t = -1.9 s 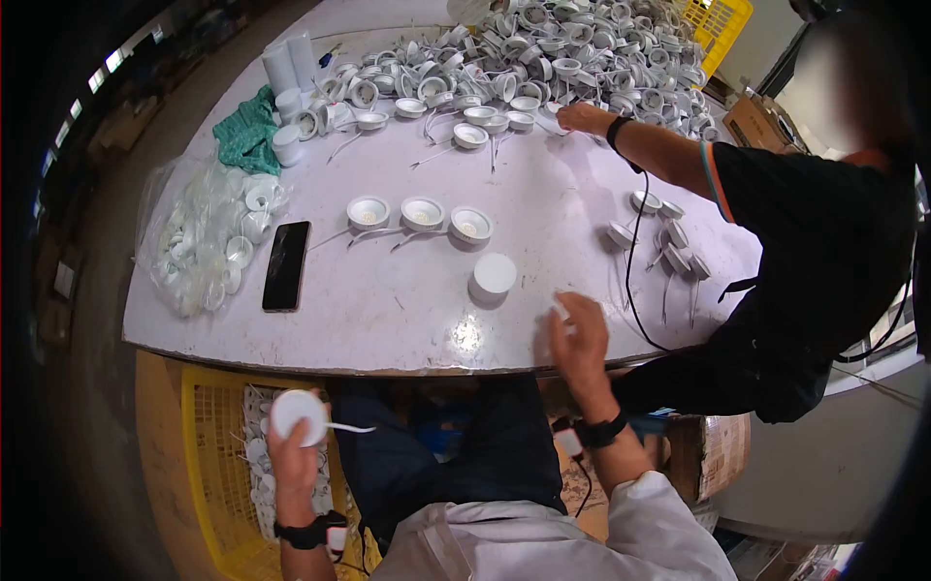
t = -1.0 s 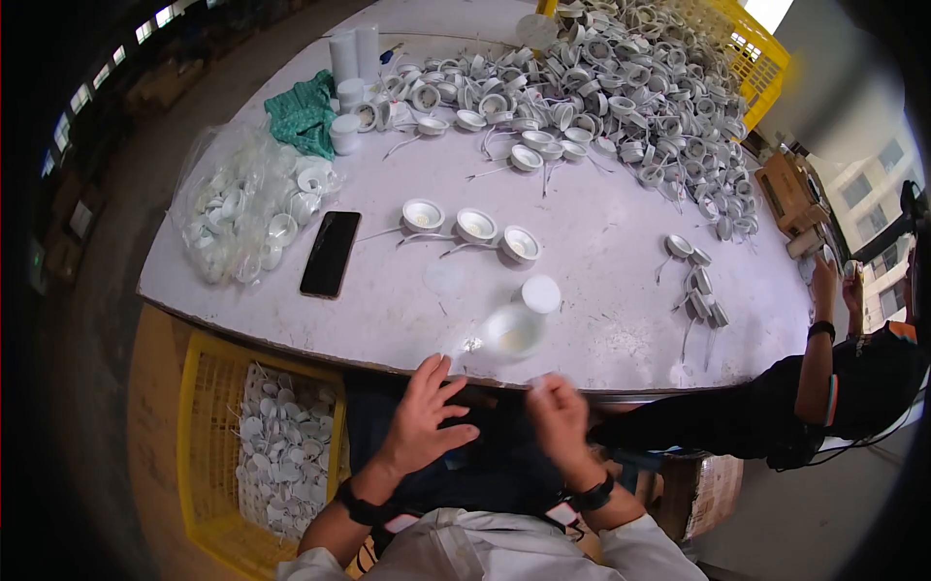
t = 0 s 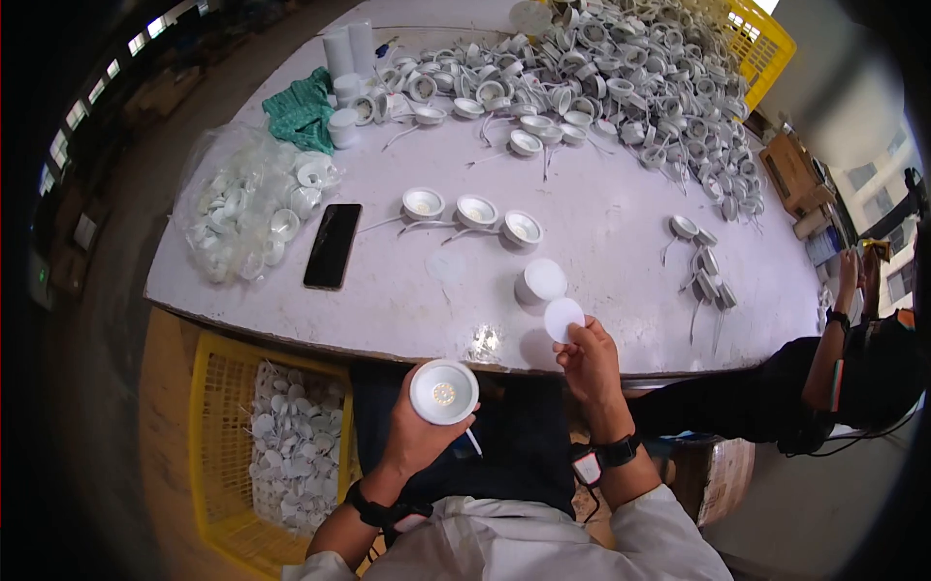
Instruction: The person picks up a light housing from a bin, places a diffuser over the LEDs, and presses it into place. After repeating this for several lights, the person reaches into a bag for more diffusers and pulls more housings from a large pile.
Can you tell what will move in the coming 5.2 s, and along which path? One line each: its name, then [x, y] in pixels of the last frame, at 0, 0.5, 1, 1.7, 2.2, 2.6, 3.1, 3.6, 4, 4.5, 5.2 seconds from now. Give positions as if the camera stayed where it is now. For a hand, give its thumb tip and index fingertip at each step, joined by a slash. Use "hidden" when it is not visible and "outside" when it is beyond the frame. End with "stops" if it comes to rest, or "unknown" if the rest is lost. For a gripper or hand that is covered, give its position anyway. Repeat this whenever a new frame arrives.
white round light housing with wire: [444, 391] [480, 390] [478, 395] [273, 410] hidden hidden hidden hidden hidden hidden hidden
white round light housing with wire: [706, 285] [706, 285] [706, 285] [706, 285] [661, 307] [457, 379] [426, 400] [454, 401] [448, 404] [456, 407] [466, 407]
white diffuser disc: [564, 320] [518, 372] [478, 393] [273, 409] hidden hidden hidden hidden hidden hidden hidden
white diffuser disc: hidden hidden hidden [543, 278] [543, 278] [543, 278] [547, 280] [504, 367] [460, 404] stops
left hand: [471, 417]/[442, 367] [491, 421]/[473, 366] [478, 397]/[476, 365] [276, 419]/[260, 398] [358, 418]/[355, 401] [482, 402]/[448, 353] [456, 426]/[422, 373] [474, 427]/[446, 372] [474, 437]/[452, 372] [456, 412]/[457, 372] [458, 409]/[463, 378]
right hand: [574, 323]/[572, 321] [533, 390]/[529, 367] [498, 421]/[486, 398] [698, 310]/[713, 311] [651, 348]/[652, 354] [491, 421]/[500, 416] [562, 285]/[565, 300] [516, 376]/[515, 362] [487, 421]/[475, 407] [478, 431]/[461, 415] [482, 437]/[471, 410]

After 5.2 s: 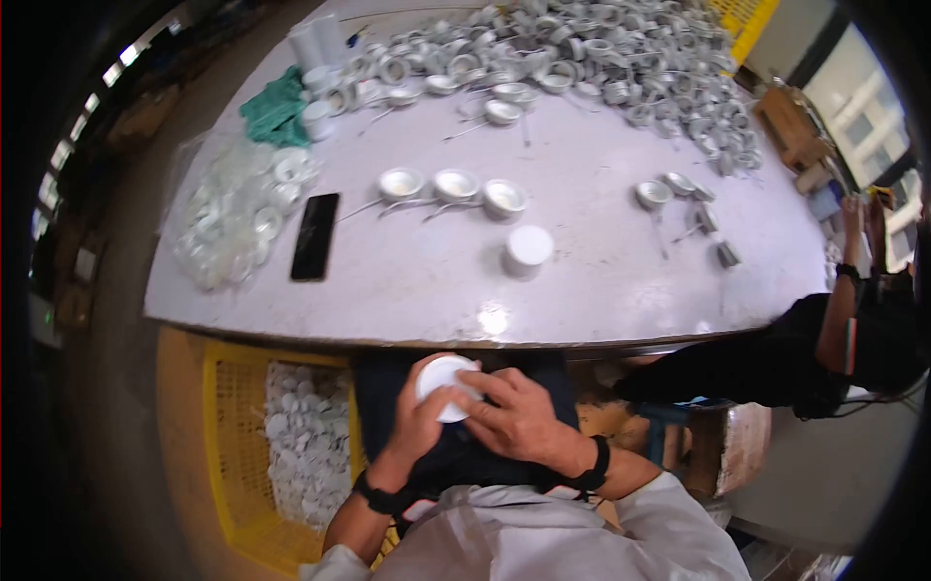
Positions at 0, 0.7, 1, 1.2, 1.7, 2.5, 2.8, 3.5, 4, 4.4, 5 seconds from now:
white round light housing with wire: [653, 193] [656, 222] [553, 295] [451, 355] [412, 386] [430, 387] [423, 380] [410, 391] [410, 388] [408, 386] [420, 387]
white diffuser disc: [529, 245] [529, 245] [529, 245] [529, 245] [532, 246] [557, 280] [480, 378] [457, 391] [457, 388] [465, 380] [445, 383]
left hand: [447, 391]/[451, 357] [304, 411]/[299, 404] [495, 392]/[472, 338] [482, 379]/[456, 335] [449, 405]/[416, 365] [460, 408]/[431, 365] [454, 396]/[418, 349] [443, 412]/[410, 360] [448, 414]/[411, 358] [438, 410]/[405, 357] [447, 412]/[418, 355]
right hand: [473, 418]/[457, 390] [655, 260]/[655, 270] [562, 379]/[566, 383] [492, 445]/[495, 437] [546, 249]/[553, 267] [567, 283]/[565, 285] [496, 374]/[489, 367] [475, 403]/[461, 399] [474, 401]/[464, 394] [479, 395]/[470, 386] [461, 378]/[453, 359]

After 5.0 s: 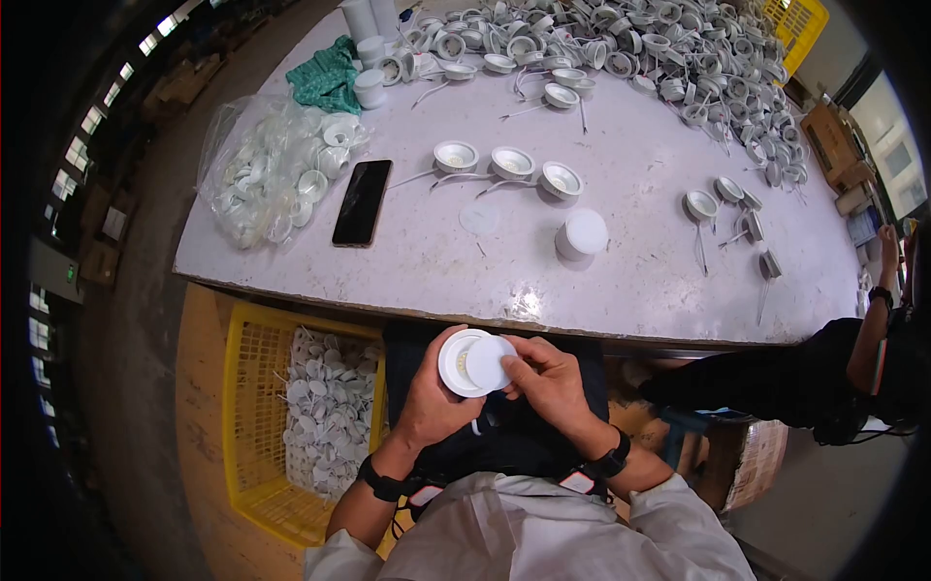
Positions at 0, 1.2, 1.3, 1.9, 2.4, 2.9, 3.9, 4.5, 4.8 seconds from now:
white round light housing with wire: [468, 363] [360, 368] [310, 376] hidden hidden hidden hidden hidden hidden
white round light housing with wire: [701, 205] [701, 205] [701, 205] [662, 252] [445, 341] [468, 355] [455, 372] [457, 378] [465, 383]
white diffuser disc: [490, 362] [361, 366] [311, 374] hidden hidden hidden hidden hidden hidden
white diffuser disc: [586, 229] [586, 229] [586, 229] [586, 229] [586, 229] [593, 239] [515, 347] [476, 378] [472, 381]
left hand: [487, 392]/[463, 330] [355, 355]/[358, 339] [302, 369]/[305, 359] [438, 386]/[431, 352] [473, 371]/[442, 323] [496, 390]/[467, 337] [479, 403]/[449, 347] [484, 407]/[460, 343] [472, 392]/[469, 349]
right hand: [506, 359]/[499, 338] [642, 271]/[653, 264] [697, 247]/[711, 245] [655, 330]/[657, 340] [582, 290]/[596, 299] [615, 238]/[612, 251] [533, 348]/[521, 338] [500, 398]/[482, 389] [494, 403]/[477, 389]

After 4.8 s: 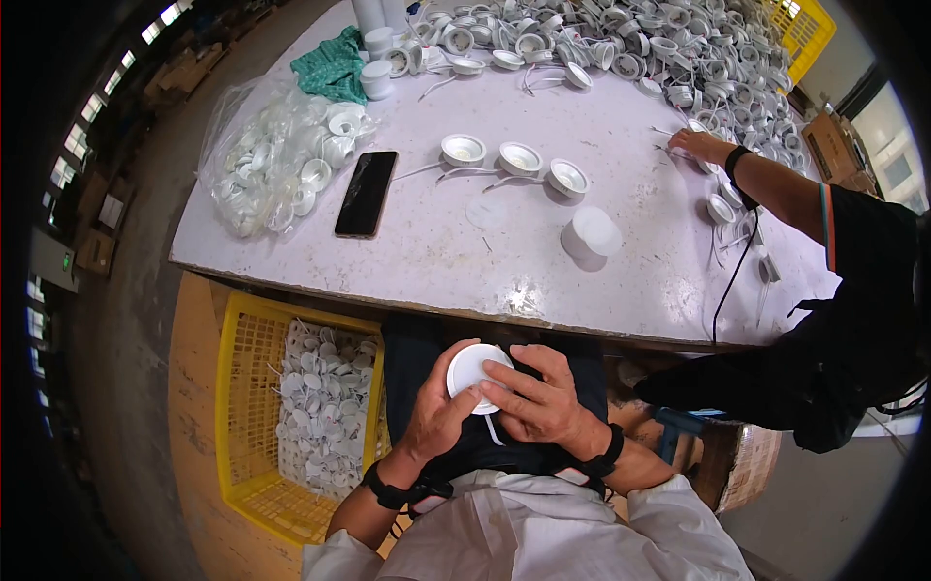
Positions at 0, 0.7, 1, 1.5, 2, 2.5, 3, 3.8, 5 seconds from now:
white round light housing with wire: [477, 378] [375, 369] [301, 396] hidden hidden hidden hidden hidden hidden
white round light housing with wire: [720, 209] [720, 209] [720, 209] [687, 235] [478, 326] [468, 357] [484, 357] [488, 365] hidden
white diffuser disc: [480, 376] [372, 368] [301, 395] hidden hidden hidden hidden hidden hidden
white diffuser disc: hidden [598, 231] [598, 231] [598, 231] [598, 231] [610, 254] [534, 332] [487, 364] hidden
left hand: [479, 388]/[476, 344] [373, 361]/[371, 338] [302, 395]/[299, 385] [372, 371]/[370, 359] [509, 353]/[475, 295] [498, 386]/[467, 330] [505, 387]/[476, 325] [494, 380]/[487, 331] [299, 430]/[292, 425]
right hand: [500, 399]/[485, 385] [597, 311]/[605, 292] [716, 257]/[723, 258] [712, 304]/[704, 301] [552, 396]/[548, 385] [625, 254]/[621, 263] [547, 342]/[540, 328] [512, 395]/[500, 371] [716, 271]/[724, 274]

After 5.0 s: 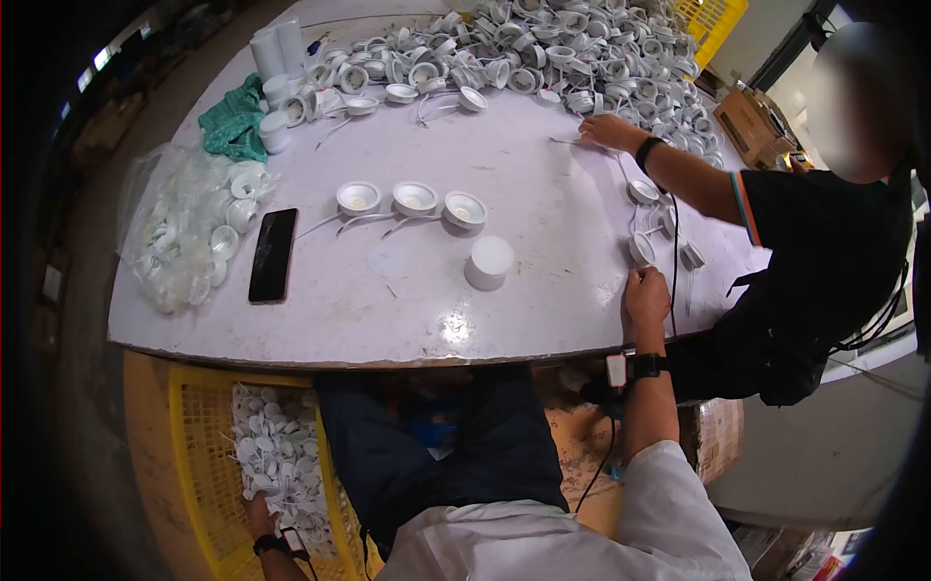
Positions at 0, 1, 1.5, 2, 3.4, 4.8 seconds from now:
white round light housing with wire: [642, 250] [379, 392] [395, 399] [416, 401] [425, 410] hidden
white round light housing with wire: [692, 256] [692, 256] [692, 256] [692, 256] [692, 256] [668, 278]
white diffuser disc: [492, 256] [492, 256] [524, 262] [467, 384] [426, 411] hidden
left hand: [261, 495]/[254, 491] [408, 414]/[374, 375] [422, 424]/[390, 382] [439, 428]/[404, 374] [439, 433]/[416, 381] [272, 444]/[267, 438]
right hand: [634, 271]/[643, 272] [499, 265]/[518, 266] [539, 256]/[537, 264] [482, 387]/[479, 372] [441, 402]/[442, 387] [666, 319]/[664, 325]

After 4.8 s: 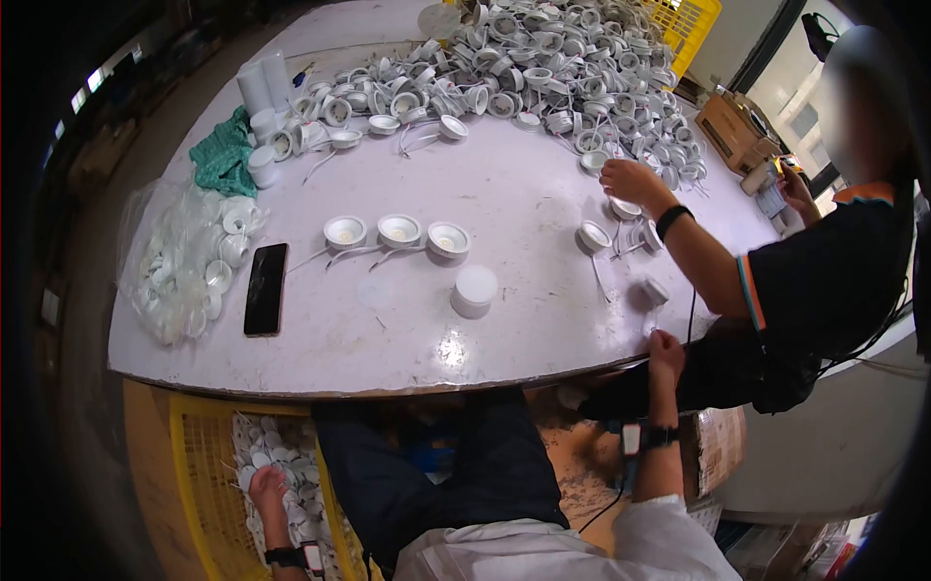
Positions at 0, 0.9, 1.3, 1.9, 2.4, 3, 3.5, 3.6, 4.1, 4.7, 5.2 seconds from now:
white round light housing with wire: [655, 292] [352, 428] [373, 437] [397, 432] [404, 431] [388, 430] [394, 434] [394, 434] [400, 435] [278, 453] hidden
white round light housing with wire: [594, 235] [594, 235] [594, 235] [594, 235] [594, 235] [594, 235] [594, 235] [594, 235] [594, 235] [594, 235] [581, 266]
white diffuser disc: [476, 283] [476, 283] [481, 285] [482, 332] [450, 381] [440, 401] [402, 420] [402, 421] [404, 421] [278, 448] hidden
left hand: [273, 472]/[268, 466] [398, 432]/[359, 391] [415, 444]/[380, 406] [423, 443]/[386, 399] [416, 440]/[376, 395] [415, 438]/[373, 391] [413, 435]/[384, 394] [411, 432]/[384, 395] [408, 427]/[391, 393] [268, 441]/[268, 430] [270, 464]/[268, 458]
right hand: [655, 332]/[653, 339] [484, 335]/[496, 329] [499, 282]/[502, 296] [495, 336]/[495, 328] [464, 396]/[457, 376] [452, 411]/[443, 390] [414, 415]/[412, 399] [412, 416]/[412, 400] [416, 414]/[419, 406] [591, 275]/[603, 269] [591, 309]/[597, 308]

